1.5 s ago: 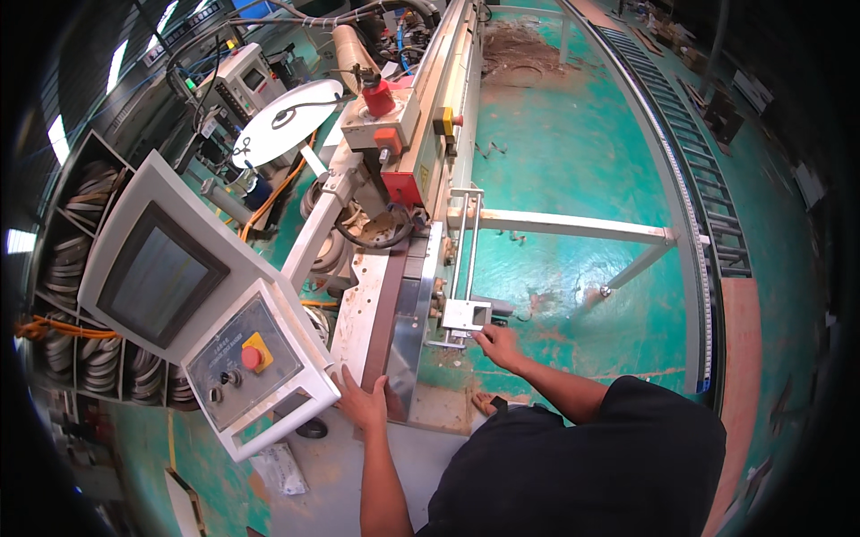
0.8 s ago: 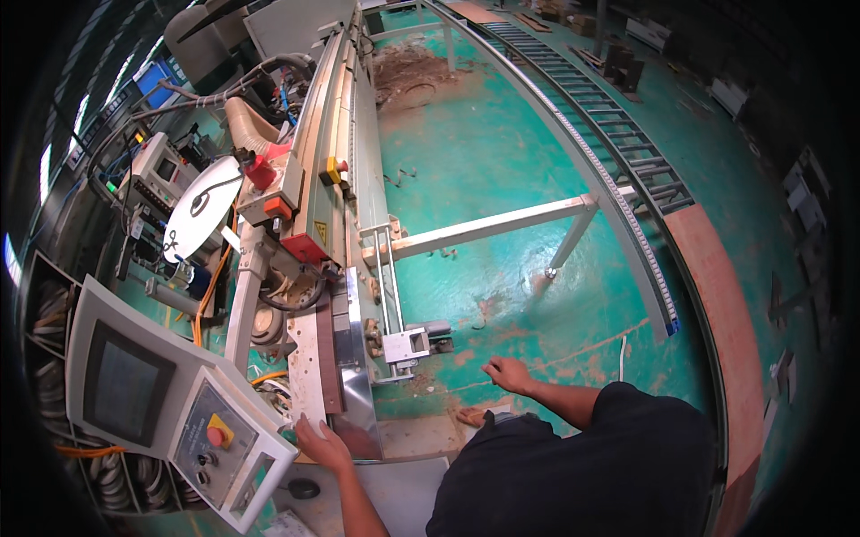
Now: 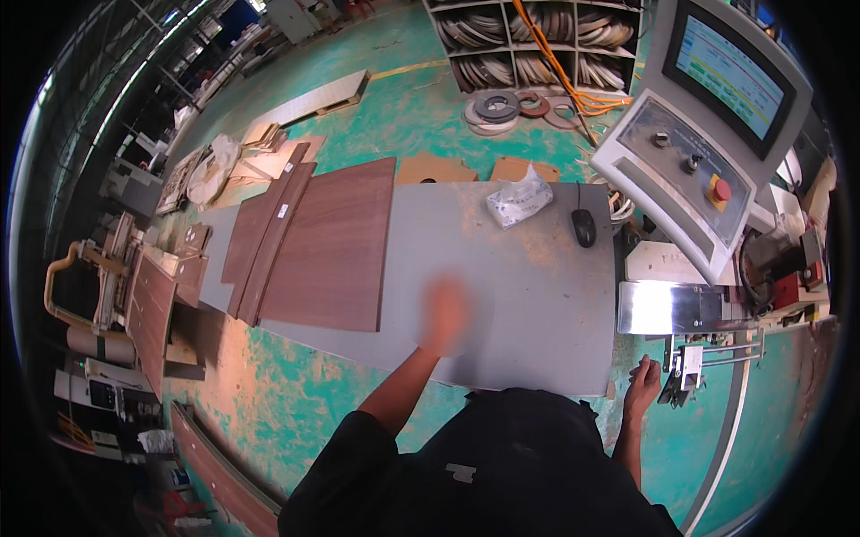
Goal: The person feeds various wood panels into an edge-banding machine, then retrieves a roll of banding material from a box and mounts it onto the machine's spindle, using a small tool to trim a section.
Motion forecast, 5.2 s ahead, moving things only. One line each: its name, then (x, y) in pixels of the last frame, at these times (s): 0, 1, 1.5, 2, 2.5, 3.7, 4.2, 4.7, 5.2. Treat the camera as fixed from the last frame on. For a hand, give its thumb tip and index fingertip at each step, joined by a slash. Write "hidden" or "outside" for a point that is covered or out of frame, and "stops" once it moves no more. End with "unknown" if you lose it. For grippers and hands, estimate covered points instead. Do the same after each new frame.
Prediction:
wide brown wood plank with label: (275, 242) (268, 243) (292, 260) (292, 271) (345, 260) (641, 333) (680, 313) (699, 304) (709, 303)
left hand: (463, 296)/(460, 281) (285, 275)/(259, 271) (316, 309)/(284, 300) (278, 316)/(257, 270) (250, 275)/(270, 216) (494, 339)/(512, 292) (527, 325)/(545, 280) (549, 328)/(568, 295) (563, 328)/(579, 296)
right hand: (646, 357)/(637, 368) (554, 324)/(556, 339) (537, 318)/(539, 332) (416, 314)/(419, 307) (254, 267)/(276, 203) (632, 319)/(624, 323) (651, 312)/(642, 329) (666, 314)/(655, 335) (672, 315)/(662, 337)

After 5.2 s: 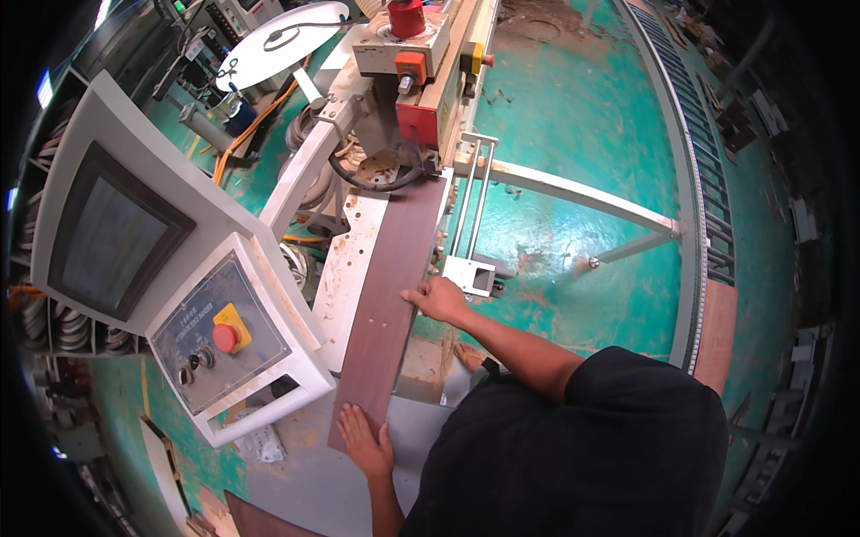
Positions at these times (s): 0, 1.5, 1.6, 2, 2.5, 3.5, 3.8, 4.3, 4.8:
long narrow brown plank with label and holes: outside outside outside outside outside outside outside (389, 479) (402, 446)
short brown wood strip: hidden hidden hidden hidden hidden hidden (348, 501) (358, 444) (358, 434)
left hand: (385, 426)/(355, 407) (379, 454)/(357, 448) (370, 472)/(350, 468) outside outside outside (386, 522)/(339, 518) (386, 477)/(345, 464) (365, 445)/(323, 455)
right hand: (405, 294)/(427, 306) (408, 401)/(419, 398) (399, 415)/(407, 411) (350, 528)/(333, 524) outside outside (368, 521)/(347, 515) (419, 405)/(407, 383) (426, 381)/(423, 340)

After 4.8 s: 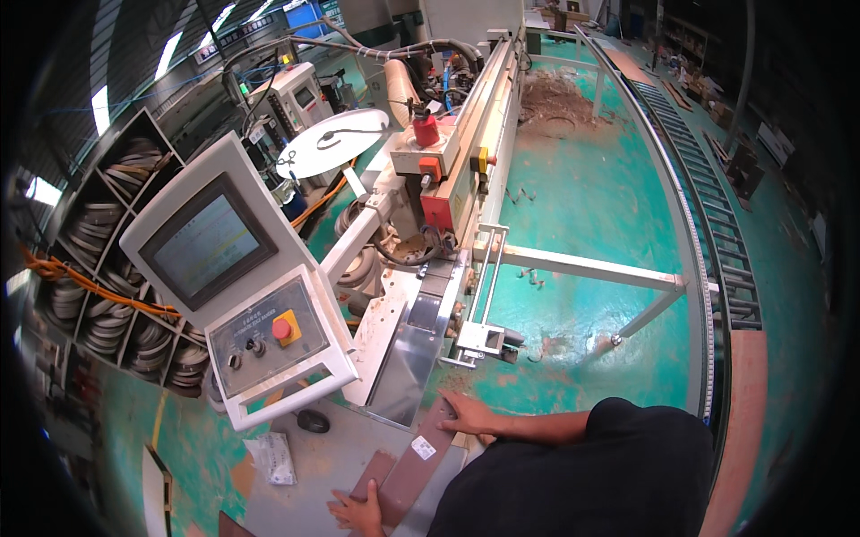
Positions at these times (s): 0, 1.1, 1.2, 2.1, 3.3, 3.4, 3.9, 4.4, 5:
long narrow brown plank with label and holes: (407, 477) (409, 482) (408, 481) (410, 477) (370, 523) (370, 523) (379, 518) (387, 519) (393, 523)
short brown wood strip: (370, 481) (339, 497) (335, 499) (329, 498) (393, 417) (400, 405) (399, 347) (402, 340) (420, 296)
left hand: (375, 490)/(333, 498) (336, 497)/(306, 509) (331, 501)/(303, 514) (325, 507)/(299, 523) (397, 459)/(367, 447) (400, 449)/(366, 436) (395, 465)/(369, 456) (400, 475)/(376, 468) (402, 476)/(380, 471)
right hand: (437, 429)/(437, 395) (437, 429)/(443, 411) (437, 429)/(442, 410) (438, 430)/(444, 413) (397, 427)/(405, 430) (403, 407)/(411, 412) (405, 359)/(423, 364) (398, 358)/(413, 370) (423, 295)/(434, 306)

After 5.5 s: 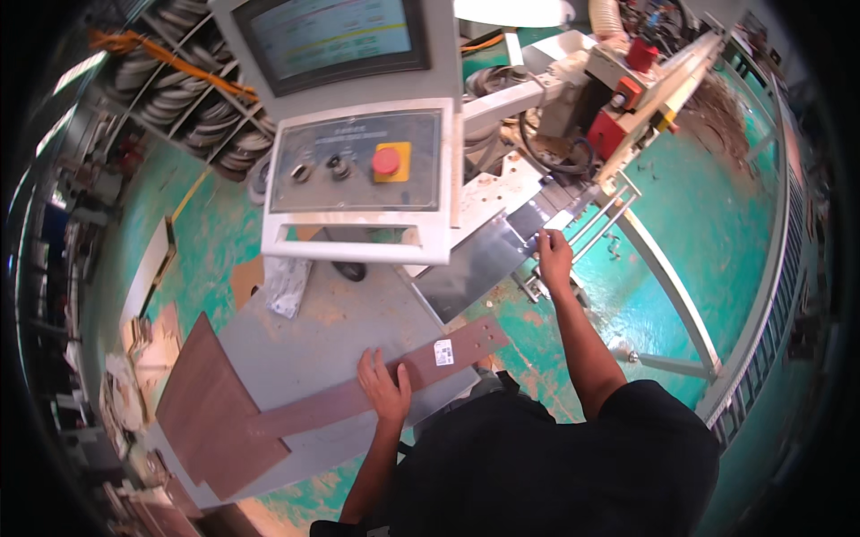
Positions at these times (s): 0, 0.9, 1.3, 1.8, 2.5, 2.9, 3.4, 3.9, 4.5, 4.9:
long narrow brown plank with label and holes: (357, 396) (347, 301) (347, 301) (347, 301) hidden hidden hidden hidden hidden hidden
left hand: (401, 370)/(380, 354) (378, 522)/(367, 521) outside outside outside (215, 528)/(218, 528) (191, 500)/(193, 501) (152, 440)/(153, 441) (151, 403)/(153, 406) (149, 370)/(150, 376)
right hand: (538, 230)/(537, 233) (326, 476)/(331, 473) (304, 524)/(308, 522) outside outside (191, 526)/(194, 526) (167, 505)/(170, 505) (150, 476)/(154, 474) (125, 411)/(128, 409) (119, 361)/(122, 360)

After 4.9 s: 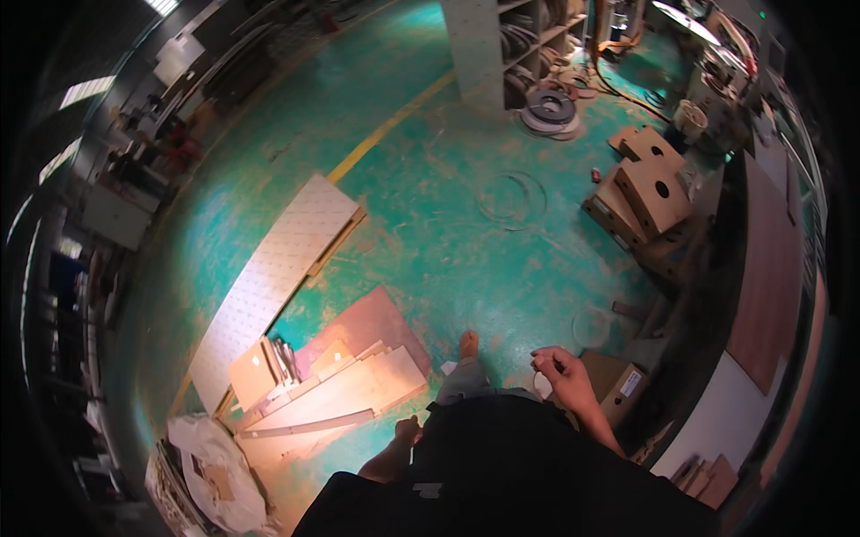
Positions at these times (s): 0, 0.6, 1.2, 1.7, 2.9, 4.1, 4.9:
open cardboard box with flap and round holes: (652, 150) (652, 150) (652, 150) (652, 150) (634, 138) (642, 81) (635, 70)
left hand: (416, 416)/(418, 428) (457, 191)/(457, 200) (503, 149)/(496, 152) (571, 79)/(569, 83) (600, 99)/(597, 98) (629, 55)/(627, 62) (615, 46)/(614, 47)
right hand: (539, 362)/(534, 358) (578, 185)/(576, 188) (615, 98)/(614, 105) (632, 90)/(629, 96) (660, 141)/(653, 142) (662, 109)/(653, 112) (646, 90)/(642, 93)

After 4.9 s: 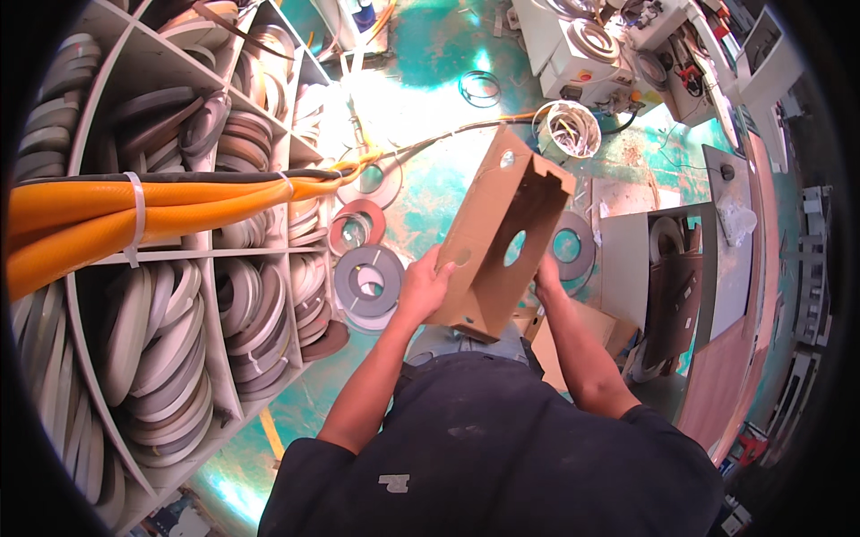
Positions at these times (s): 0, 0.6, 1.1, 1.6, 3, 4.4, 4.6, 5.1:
open cardboard box with flap and round holes: (500, 235) (383, 302) (386, 414) (370, 415) (416, 369) stops
left hand: (449, 269)/(444, 254) (355, 322)/(350, 309) (374, 436)/(374, 433) (365, 429)/(365, 426) (480, 235)/(472, 237) (519, 237)/(523, 224) (520, 236)/(524, 223) (528, 234)/(528, 224)
right hand: (531, 247)/(523, 248) (502, 281)/(498, 287) (505, 262)/(505, 268) (485, 248)/(486, 253) (528, 354)/(519, 352) (554, 323)/(542, 336) (557, 319)/(548, 329) (557, 310)/(557, 312)

